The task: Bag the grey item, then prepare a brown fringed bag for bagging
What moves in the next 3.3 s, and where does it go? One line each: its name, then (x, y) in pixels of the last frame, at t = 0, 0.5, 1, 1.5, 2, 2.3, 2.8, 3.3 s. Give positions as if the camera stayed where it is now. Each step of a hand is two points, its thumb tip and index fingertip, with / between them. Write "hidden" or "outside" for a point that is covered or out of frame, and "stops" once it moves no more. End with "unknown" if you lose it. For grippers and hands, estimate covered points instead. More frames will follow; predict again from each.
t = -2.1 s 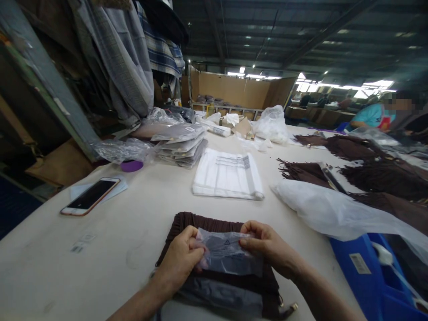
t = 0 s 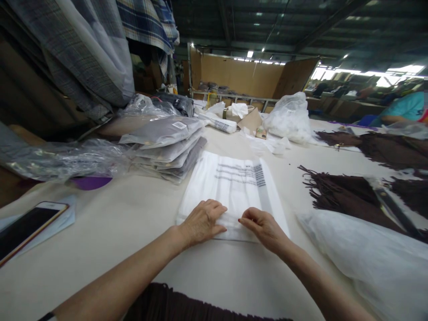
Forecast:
translucent printed plastic bag: (232, 193) (234, 195) (233, 200) (235, 213) (231, 215) (226, 214) (227, 218) (229, 227)
left hand: (222, 231)/(226, 213) (227, 224)/(224, 225) (233, 236)/(229, 241) (184, 238)/(190, 245) (166, 232)/(177, 236) (157, 227)/(163, 233) (156, 235)/(150, 237) (158, 261)/(154, 254)
right hand: (241, 218)/(246, 226) (245, 228)/(246, 234) (243, 252)/(252, 252) (262, 283)/(266, 281) (265, 272)/(268, 280) (287, 288)/(269, 285) (309, 278)/(303, 267) (303, 294)/(307, 297)

